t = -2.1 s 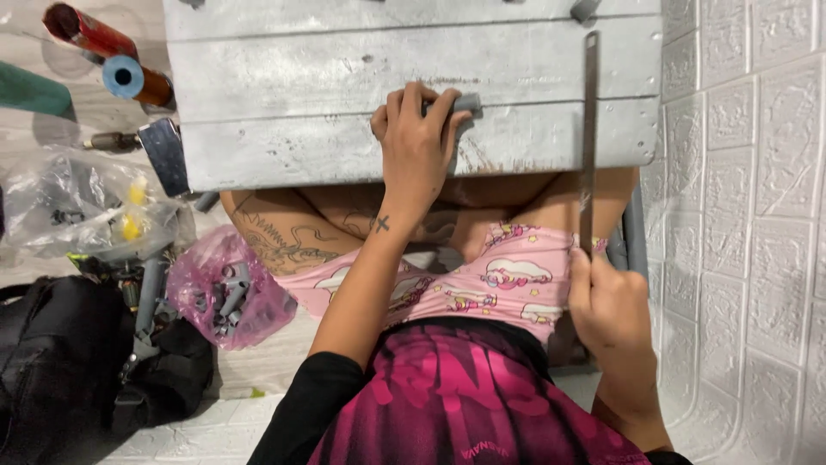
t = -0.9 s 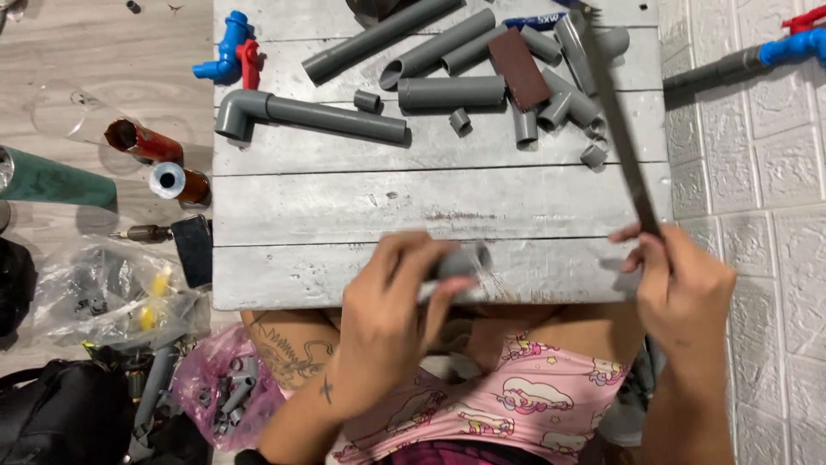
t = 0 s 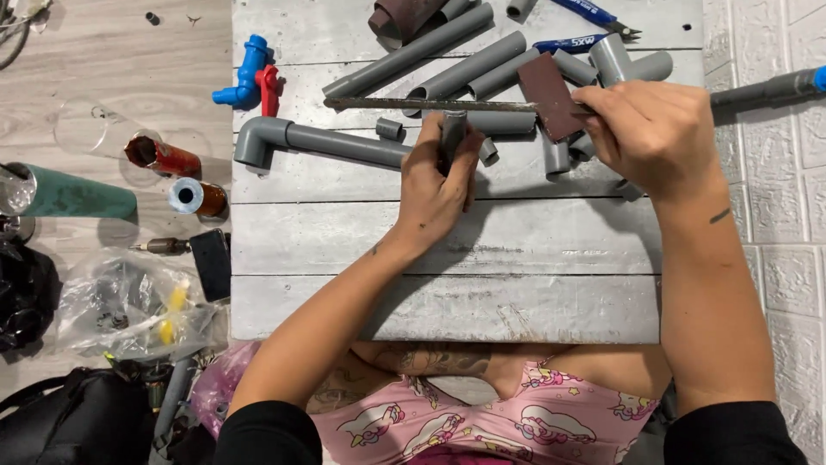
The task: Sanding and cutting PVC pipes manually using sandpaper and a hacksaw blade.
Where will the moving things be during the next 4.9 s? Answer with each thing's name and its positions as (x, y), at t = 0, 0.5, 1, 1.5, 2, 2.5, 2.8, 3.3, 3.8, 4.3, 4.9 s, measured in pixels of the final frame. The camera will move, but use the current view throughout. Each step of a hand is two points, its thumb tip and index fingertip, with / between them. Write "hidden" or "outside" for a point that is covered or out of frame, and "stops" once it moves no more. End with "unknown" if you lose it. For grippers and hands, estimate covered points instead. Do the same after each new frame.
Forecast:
short grey PVC pipe: (450, 139) (453, 140) (449, 137) (441, 133) (434, 125) (431, 120) (424, 119) (412, 114) (421, 116) (471, 266) (470, 285)
hacksaw blade: (454, 106) (455, 127) (463, 119) (477, 113) (485, 104) (498, 96) (484, 99) (476, 93) (501, 164) (526, 234) (515, 239)
left hand: (477, 134)/(470, 140) (479, 141)/(472, 149) (474, 139)/(469, 146) (471, 129)/(458, 155) (460, 122)/(445, 145) (456, 119)/(446, 138) (451, 117)/(440, 145) (437, 109)/(434, 124) (444, 116)/(441, 109) (491, 273)/(489, 256) (503, 294)/(494, 274)
right hand: (585, 102)/(579, 95) (580, 108)/(576, 103) (588, 103)/(583, 94) (604, 91)/(599, 89) (604, 88)/(604, 86) (623, 79)/(616, 80) (615, 81)/(604, 85) (618, 85)/(596, 87) (726, 53)/(699, 72) (546, 340)/(542, 349) (524, 338)/(528, 346)

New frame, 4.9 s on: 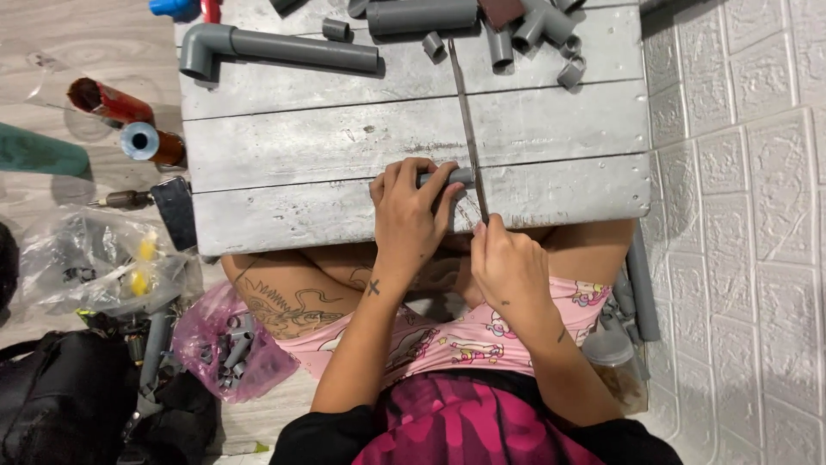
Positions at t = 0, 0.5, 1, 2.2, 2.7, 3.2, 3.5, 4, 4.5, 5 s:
hacksaw blade: (469, 134) (470, 118) (478, 180) (468, 140) (469, 144) (484, 197) (467, 127) (475, 179) (476, 178) (467, 132)
right hand: (482, 227)/(488, 238) (479, 210)/(488, 230) (488, 266)/(500, 280) (481, 233)/(494, 245) (479, 237)/(492, 251) (499, 285)/(508, 290) (481, 216)/(493, 237) (489, 262)/(502, 278) (485, 265)/(501, 286) (478, 222)/(490, 245)

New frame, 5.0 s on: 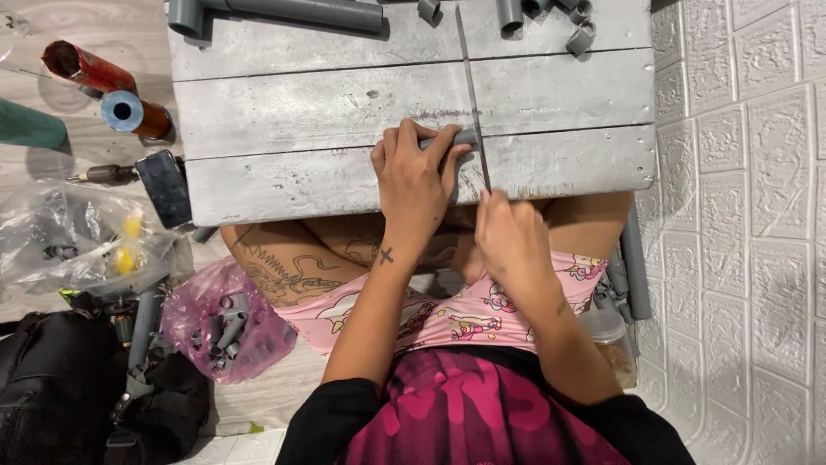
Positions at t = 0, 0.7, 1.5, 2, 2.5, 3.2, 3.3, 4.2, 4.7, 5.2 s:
hacksaw blade: (474, 103) (476, 114) (484, 159) (471, 89) (472, 99) (476, 117) (485, 159) (475, 99) (476, 107) (481, 132)
right hand: (482, 196)/(493, 221) (484, 206)/(495, 231) (492, 243)/(505, 267) (483, 186)/(493, 212) (483, 192)/(494, 220) (478, 213)/(489, 236) (486, 244)/(497, 267) (480, 197)/(490, 222) (478, 199)/(489, 226) (474, 223)/(484, 251)

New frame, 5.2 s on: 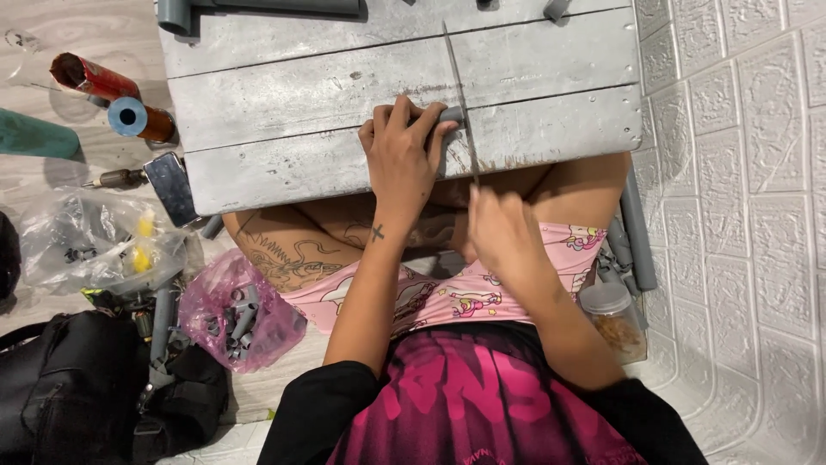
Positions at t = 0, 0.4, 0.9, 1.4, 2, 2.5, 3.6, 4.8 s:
hacksaw blade: (462, 106) (458, 88) (451, 78) (455, 69) (470, 126) (471, 121) (472, 133) (466, 124)
left hand: (453, 121)/(440, 113) (453, 122)/(443, 114) (447, 118)/(443, 104) (452, 107)/(447, 94) (453, 107)/(448, 96) (450, 108)/(443, 99) (453, 106)/(445, 98) (456, 107)/(451, 98)
right hand: (461, 197)/(475, 225) (458, 170)/(466, 194) (458, 163)/(466, 190) (469, 145)/(476, 175) (486, 217)/(502, 232) (483, 203)/(500, 224) (487, 220)/(503, 236) (480, 216)/(491, 225)

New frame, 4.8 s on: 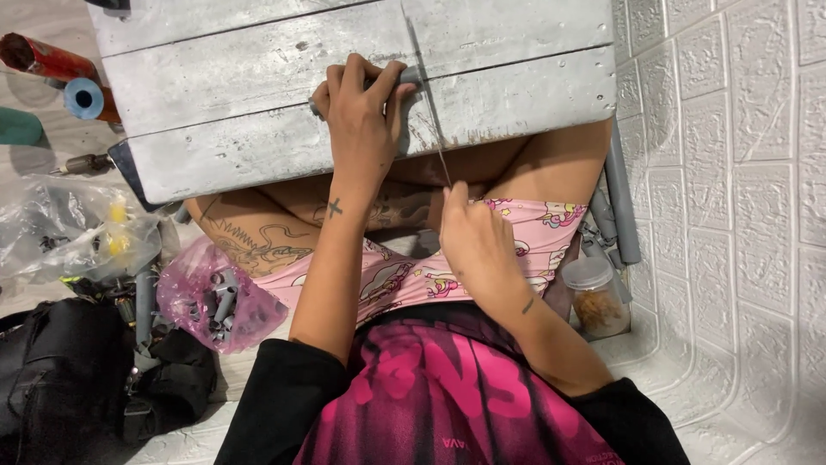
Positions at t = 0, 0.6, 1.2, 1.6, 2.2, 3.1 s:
hacksaw blade: (426, 98) (427, 81) (416, 48) (419, 61) (426, 87) (431, 94)
left hand: (408, 80)/(403, 70) (407, 81)/(400, 81) stops
right hand: (444, 197)/(458, 206) (442, 180)/(454, 191) (432, 137)/(448, 152) (435, 146)/(449, 168) (441, 176)/(453, 198) (444, 192)/(459, 205)

